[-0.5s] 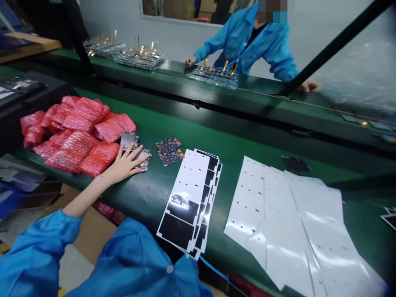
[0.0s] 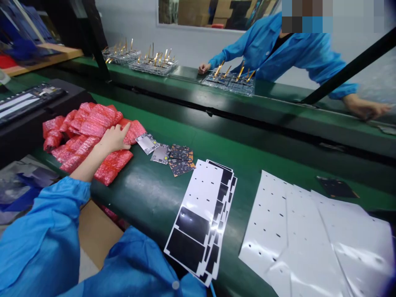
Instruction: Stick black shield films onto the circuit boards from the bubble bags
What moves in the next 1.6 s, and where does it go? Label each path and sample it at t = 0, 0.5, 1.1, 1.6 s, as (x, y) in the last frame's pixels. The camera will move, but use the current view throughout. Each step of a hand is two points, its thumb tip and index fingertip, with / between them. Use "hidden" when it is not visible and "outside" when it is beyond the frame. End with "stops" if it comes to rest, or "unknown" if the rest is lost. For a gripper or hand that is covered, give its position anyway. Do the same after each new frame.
red bubble bag: (130, 132) (120, 133) (186, 189) (182, 177)
left hand: (137, 143)/(131, 128) (122, 146)/(120, 145) (154, 186)/(158, 178) (176, 180)/(171, 170)

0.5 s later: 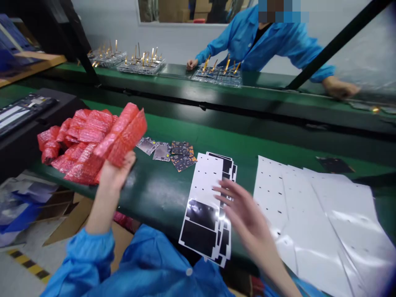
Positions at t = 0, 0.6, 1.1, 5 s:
red bubble bag: (123, 136) (195, 181) (189, 170) hidden
left hand: (125, 149)/(124, 148) (164, 183)/(167, 174) (184, 174)/(177, 166) (198, 218)/(206, 194)

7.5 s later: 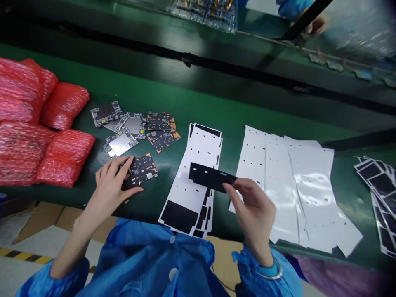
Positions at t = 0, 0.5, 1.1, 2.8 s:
black circuit board with copper pads: (142, 169) (142, 169) (158, 167) (224, 203)
black circuit board with copper pads: (126, 183) (136, 207) stops
black shield film: (212, 177) (232, 178) (221, 178) (218, 199)
left hand: (142, 182)/(138, 158) (150, 166)/(159, 153) (149, 175)/(157, 153) (185, 221)/(190, 146)
right hand: (223, 185)/(228, 188) (241, 185)/(247, 189) (231, 183)/(237, 184) (245, 206)/(259, 208)

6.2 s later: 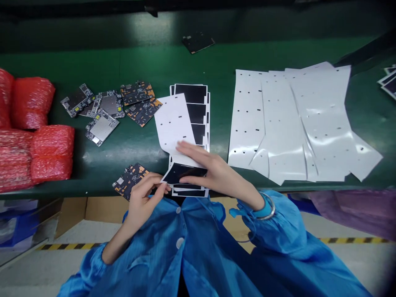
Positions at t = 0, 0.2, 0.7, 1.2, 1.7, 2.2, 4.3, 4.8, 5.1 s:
white backing sheet with black films: (178, 139) (182, 138) (177, 133) (177, 133) (188, 117) stops
black shield film: (184, 174) (184, 178) (184, 174) (183, 175) (179, 163) (178, 164) (185, 164) stops
left hand: (165, 183)/(168, 189) (167, 183)/(171, 189) (176, 189)/(180, 195) (179, 190)/(179, 198) (176, 193)/(169, 170) (154, 196)/(144, 172) unknown
right hand: (180, 179)/(173, 150) (180, 181)/(172, 163) (184, 190)/(178, 191) (188, 185)/(185, 189) (207, 175)/(202, 171) (190, 163)/(195, 166) (201, 161)/(212, 163) (202, 161)/(216, 163) (204, 162)/(220, 165)

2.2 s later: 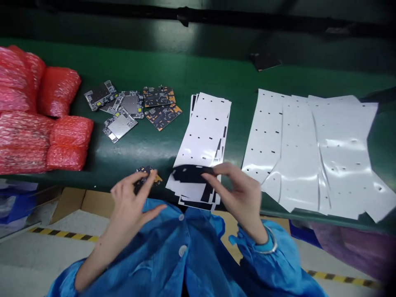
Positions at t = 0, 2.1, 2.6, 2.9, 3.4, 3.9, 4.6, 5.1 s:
black circuit board with copper pads: (146, 178) hidden hidden hidden (204, 162) (234, 56) stops
white backing sheet with black films: (201, 144) (201, 144) (201, 144) (201, 144) (201, 144) (248, 142) (349, 124) (349, 124)
white backing sheet with black films: hidden hidden hidden hidden hidden (206, 144) (206, 144) (219, 150)
black shield film: (194, 174) (207, 178) (207, 176) (207, 177) (203, 163) (233, 57) stops
right hand: (206, 175)/(211, 179) (228, 179)/(242, 184) (228, 179)/(247, 185) (231, 180)/(251, 188) (229, 157)/(227, 161) (240, 170)/(236, 150) (250, 179)/(248, 153) (203, 162)/(218, 131)

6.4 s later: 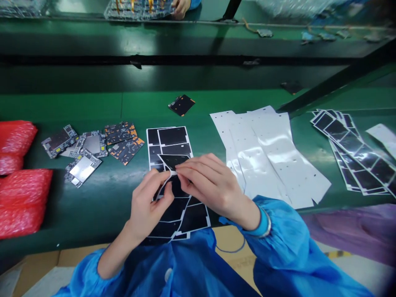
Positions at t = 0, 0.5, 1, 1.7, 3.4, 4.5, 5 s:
black circuit board with copper pads: (120, 133) (120, 133) (121, 134) (139, 171) (163, 159) (161, 104) (161, 104)
white backing sheet with black films: (170, 198) (156, 197) (152, 195) (152, 195) (152, 195) (163, 196) (167, 196)
black shield film: (174, 162) (153, 159) (174, 158) (145, 190) (163, 163) (161, 104) (161, 104)
black shield film: hidden hidden (158, 172) hidden hidden (166, 171) (173, 169)
left hand: (169, 183)/(175, 179) (162, 177)/(167, 172) (124, 150)/(121, 128) (156, 209)/(112, 146) (163, 166)/(163, 150) (159, 188)/(160, 189) (159, 188)/(159, 182)
right hand: (180, 173)/(176, 175) (176, 166)/(171, 158) (191, 160)/(195, 162) (174, 179)/(181, 180) (187, 168)/(190, 166) (168, 186)/(163, 184) (181, 175)/(178, 182)

